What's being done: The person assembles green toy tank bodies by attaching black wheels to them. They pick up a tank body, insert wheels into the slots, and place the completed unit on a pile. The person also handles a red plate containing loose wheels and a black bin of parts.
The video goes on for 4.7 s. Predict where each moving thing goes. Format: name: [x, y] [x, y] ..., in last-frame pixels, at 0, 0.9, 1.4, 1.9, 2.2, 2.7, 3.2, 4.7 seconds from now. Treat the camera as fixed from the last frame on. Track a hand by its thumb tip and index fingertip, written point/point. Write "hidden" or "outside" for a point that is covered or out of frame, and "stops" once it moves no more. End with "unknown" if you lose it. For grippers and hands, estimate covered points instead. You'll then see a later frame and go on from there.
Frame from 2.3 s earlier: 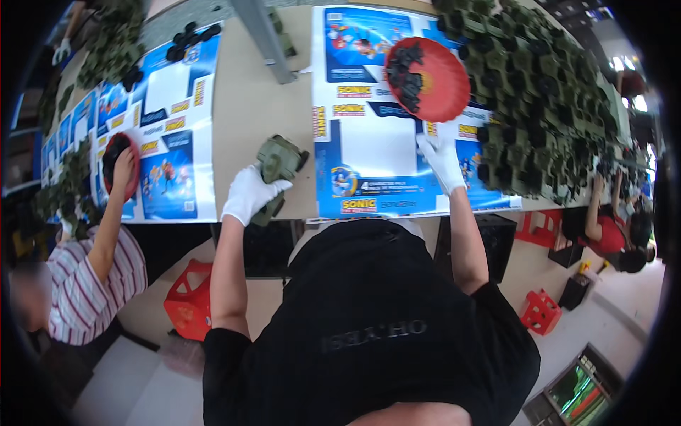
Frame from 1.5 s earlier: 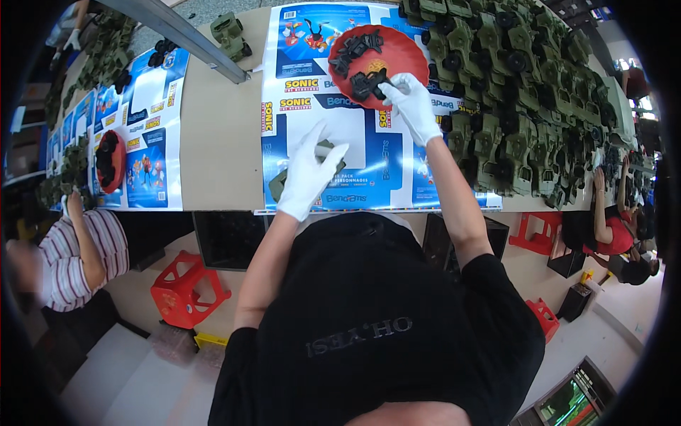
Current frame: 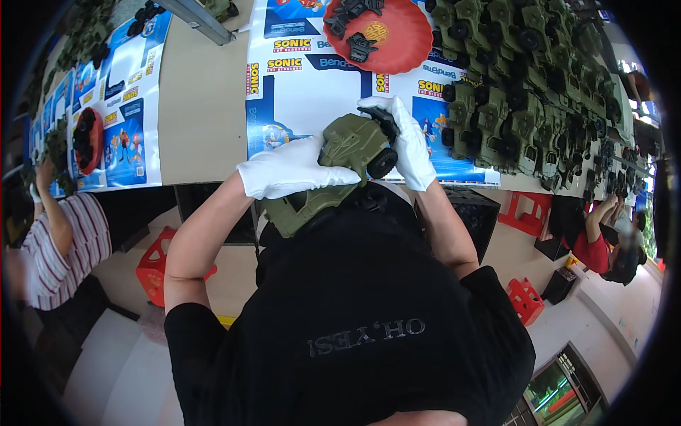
green toy vehicle: [332, 173] [335, 175] [337, 173] [345, 190] [338, 186] [346, 148] [403, 56] hidden
green toy vehicle: hidden [155, 135] [155, 135] [155, 135] [155, 135] [155, 135] [155, 135] [269, 129]
black plastic part: [381, 119] [383, 124] [384, 127] [393, 181] [379, 179] hidden hidden hidden
left hand: [354, 181]/[321, 154] [352, 182]/[322, 152] [356, 185]/[329, 142] [334, 201]/[370, 147] [316, 193]/[353, 144] [333, 168]/[355, 111] [414, 46]/[401, 35] [282, 145]/[261, 130]
right hand: [397, 97]/[361, 107] [390, 96]/[358, 112] [388, 103]/[352, 109] [375, 118]/[373, 155] [374, 124]/[351, 144] [362, 102]/[347, 116] [392, 104]/[429, 68] [373, 46]/[381, 40]

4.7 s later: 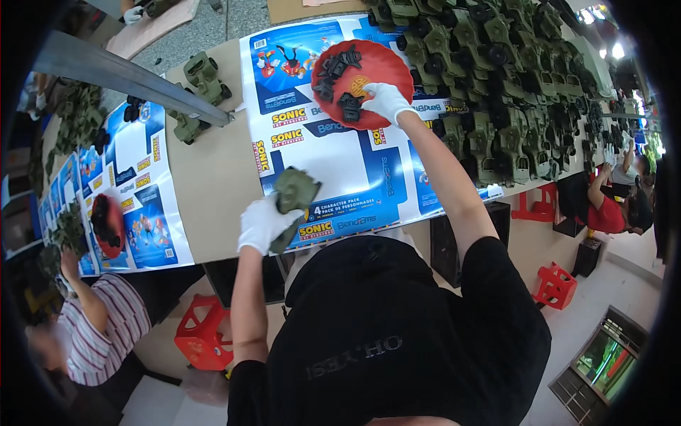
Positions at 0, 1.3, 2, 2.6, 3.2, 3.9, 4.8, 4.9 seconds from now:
green toy vehicle: [289, 206] [325, 202] [337, 191] [372, 237] [372, 244] [370, 243] [379, 244] [383, 239]
black plastic part: [362, 98] [373, 208] [383, 165] [389, 179] [392, 190] [388, 187] [401, 189] [409, 195]
left hand: [302, 214]/[279, 203] [371, 220]/[373, 211] [347, 203]/[320, 170] [395, 239]/[355, 199] [391, 245]/[355, 204] [390, 243]/[342, 202] [394, 246]/[360, 194] [389, 246]/[366, 191]
right hand: [360, 101]/[365, 92] [376, 215]/[364, 195] [381, 167]/[370, 149] [406, 177]/[375, 168] [404, 189]/[377, 179] [400, 196]/[378, 176] [415, 189]/[386, 182] [411, 172]/[384, 177]

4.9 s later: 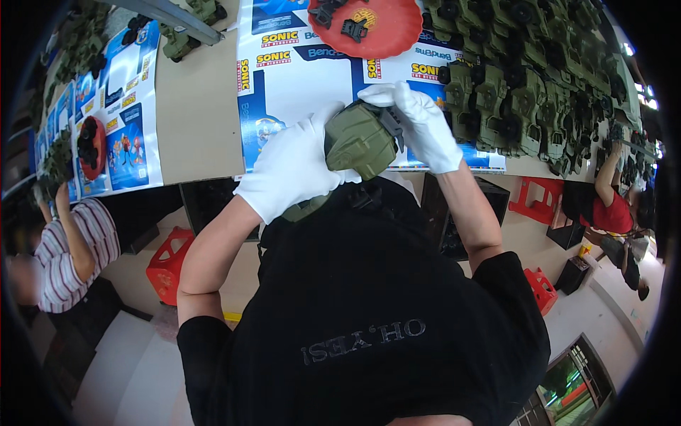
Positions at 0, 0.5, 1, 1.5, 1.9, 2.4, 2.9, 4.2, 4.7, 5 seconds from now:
green toy vehicle: [340, 158] [343, 169] [356, 135] [360, 122] [388, 70] [580, 20] outside hidden hidden hidden
green toy vehicle: [181, 42] [181, 42] [181, 42] [181, 42] [181, 42] [181, 42] [181, 42] [255, 112] [292, 100] [304, 114]
black plastic part: [389, 120] [382, 168] [379, 124] [377, 111] hidden hidden hidden hidden hidden hidden
black plastic part: [354, 30] [354, 30] [354, 30] [354, 30] [354, 30] [354, 30] [354, 30] [355, 31] [386, 81] [381, 88]
left hand: [355, 178]/[340, 109] [322, 172]/[350, 116] [336, 151]/[343, 88] [353, 141]/[350, 90] [384, 61]/[381, 63] [425, 92]/[423, 82] [285, 149]/[282, 144] [255, 99]/[285, 107] [296, 123]/[298, 77] [309, 132]/[296, 99]
right hand: [393, 91]/[363, 96] [375, 99]/[374, 142] [373, 62]/[349, 101] [379, 62]/[358, 94] [367, 142]/[396, 84] [546, 38]/[579, 36] outside [354, 37]/[354, 22] [379, 85]/[380, 84] [391, 100]/[398, 91]

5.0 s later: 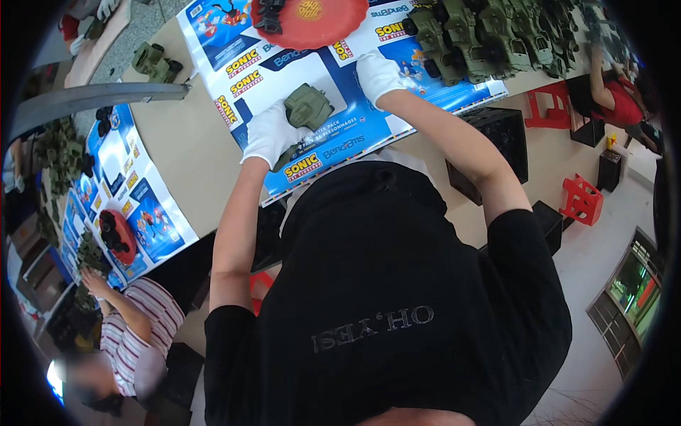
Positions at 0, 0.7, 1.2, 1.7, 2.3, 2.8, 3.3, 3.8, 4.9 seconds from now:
green toy vehicle: [298, 121] [290, 169] [315, 157] [313, 161] [317, 167] [326, 169] [344, 177] [293, 104] hidden
black plastic part: [356, 66] [354, 84] [348, 87] [342, 84] [347, 88] [364, 124] [383, 163] hidden hidden
left hand: [309, 135]/[284, 110] [313, 161]/[286, 139] [339, 163]/[300, 134] [344, 151]/[319, 130] [350, 151]/[324, 131] [336, 182]/[320, 125] [334, 190]/[326, 132] [314, 102]/[285, 83] [210, 147]/[204, 148]
right hand: [371, 73]/[374, 61] [362, 87]/[346, 72] [360, 73]/[338, 73] [334, 49]/[319, 90] [342, 50]/[318, 93] [333, 76]/[304, 105] [336, 107]/[335, 133] [330, 71]/[331, 45] outside

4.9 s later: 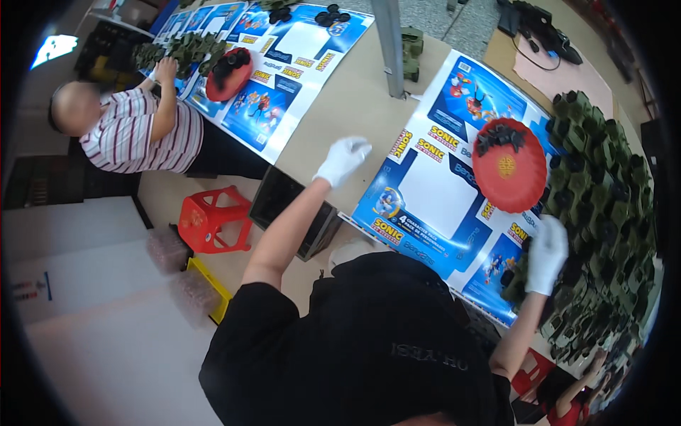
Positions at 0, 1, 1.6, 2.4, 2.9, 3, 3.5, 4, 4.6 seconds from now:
green toy vehicle: [410, 53] [352, 139] [432, 211] [434, 238] [432, 261] [434, 262] [426, 265] [426, 265] [436, 274]
black plastic part: hidden hidden [482, 141] [488, 252] [483, 248] [486, 247] [481, 249] [480, 248] [466, 282]
left hand: [370, 147]/[364, 139] [354, 122]/[371, 131] [422, 226]/[421, 221] [434, 257]/[437, 215] [442, 279]/[438, 235] [449, 280]/[443, 242] [447, 284]/[439, 243] [449, 284]/[442, 247] [427, 282]/[468, 244]
right hand: [550, 228]/[554, 219] [514, 190]/[517, 186] [485, 147]/[485, 134] [492, 249]/[495, 234] [483, 260]/[474, 234] [499, 245]/[476, 230] [507, 222]/[480, 224] [513, 226]/[485, 221] [489, 231]/[452, 237]

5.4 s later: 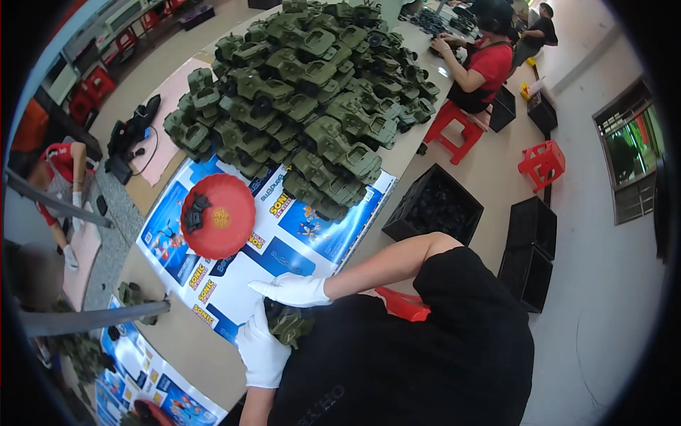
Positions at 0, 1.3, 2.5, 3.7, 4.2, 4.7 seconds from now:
green toy vehicle: [285, 322] [255, 363] [283, 317] [253, 154] [286, 64] hidden
left hand: [288, 334]/[258, 299] [254, 351]/[226, 347] [292, 322]/[252, 291] [267, 319]/[261, 314] [267, 326]/[257, 321] [214, 368]/[204, 373]
right hand: [253, 286]/[262, 300] [239, 358]/[205, 342] [242, 272]/[254, 284] [281, 188]/[277, 147] [285, 81]/[297, 43] [347, 80]/[348, 70]

